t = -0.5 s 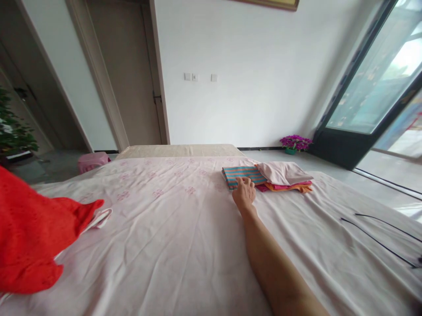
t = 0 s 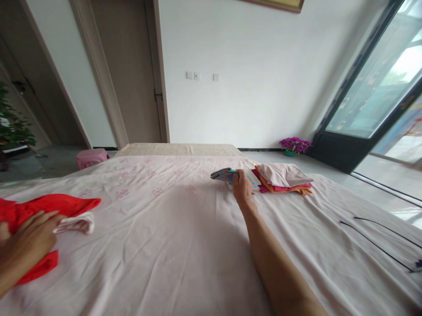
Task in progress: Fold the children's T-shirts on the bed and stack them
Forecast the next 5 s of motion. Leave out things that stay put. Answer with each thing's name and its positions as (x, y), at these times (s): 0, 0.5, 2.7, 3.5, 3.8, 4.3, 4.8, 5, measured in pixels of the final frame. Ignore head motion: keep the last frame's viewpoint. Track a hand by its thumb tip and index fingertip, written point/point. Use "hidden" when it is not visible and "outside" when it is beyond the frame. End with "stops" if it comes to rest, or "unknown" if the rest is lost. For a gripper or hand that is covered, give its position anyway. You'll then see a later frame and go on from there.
teal and orange striped T-shirt: (231, 176) hidden hidden (27, 218) stops
white T-shirt with red and black print: hidden (240, 177) (240, 177) (240, 177) (239, 176) (228, 173) (212, 205) (211, 209)

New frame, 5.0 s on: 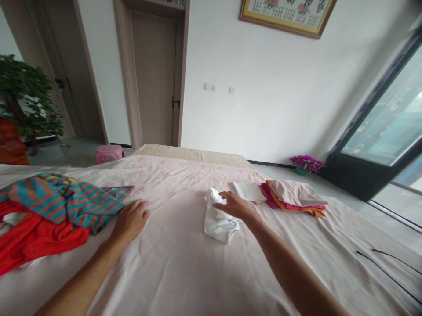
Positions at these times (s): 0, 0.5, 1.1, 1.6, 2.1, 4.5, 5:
white T-shirt with red and black print: (221, 218) (219, 193) (203, 213) (208, 217) (201, 216) (165, 211) (70, 196)
left hand: (146, 210)/(148, 202) (149, 209)/(152, 202) (180, 200)/(180, 200) (186, 196)/(187, 192) (178, 200)/(178, 198) unknown
right hand: (218, 204)/(220, 198) (229, 170)/(225, 169) (207, 191)/(201, 185) (198, 202)/(193, 190) (201, 208)/(198, 194) (213, 205)/(209, 203) (212, 205)/(208, 204)

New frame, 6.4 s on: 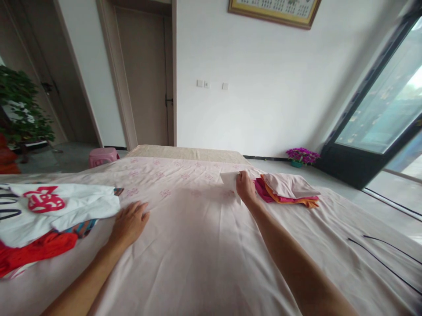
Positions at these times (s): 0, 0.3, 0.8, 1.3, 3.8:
white T-shirt with coral trim: (232, 183) (225, 194) (213, 216) (219, 212) (94, 204)

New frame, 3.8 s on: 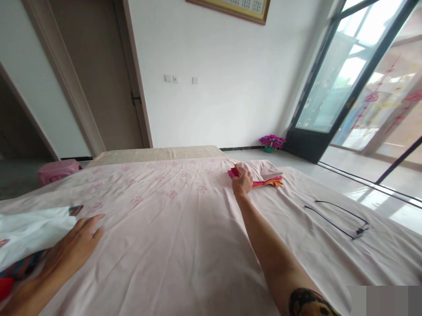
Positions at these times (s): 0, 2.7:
pale pink T-shirt: (259, 170) (179, 215)
right hand: (238, 178)/(239, 169) (213, 183)/(214, 184)

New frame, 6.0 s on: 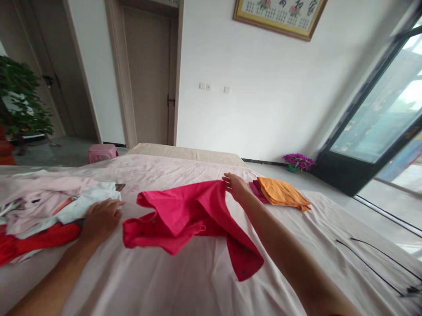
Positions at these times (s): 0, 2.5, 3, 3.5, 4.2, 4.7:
hot pink cartoon T-shirt: hidden (169, 204) (129, 203) (76, 201) stops
orange T-shirt: (282, 193) (282, 193) (282, 193) (293, 193) (249, 208) (239, 208)
left hand: (119, 211)/(124, 205) (131, 163)/(133, 167) unknown

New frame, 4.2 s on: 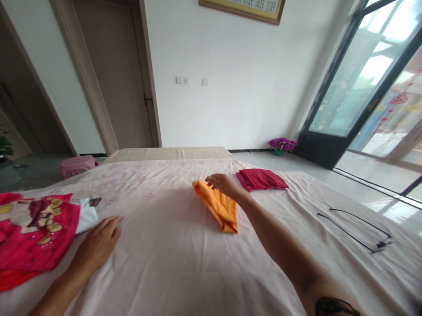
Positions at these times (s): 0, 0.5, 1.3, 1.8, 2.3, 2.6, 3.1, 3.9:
orange T-shirt: (218, 205) (213, 205) (207, 205) (210, 206) (220, 193) (218, 207) (196, 228) hidden
left hand: (119, 228)/(123, 218) (117, 227)/(123, 219) (117, 227)/(123, 219) (118, 227)/(123, 219) (117, 227)/(124, 219) (120, 225)/(125, 214) (185, 218)/(189, 212) unknown

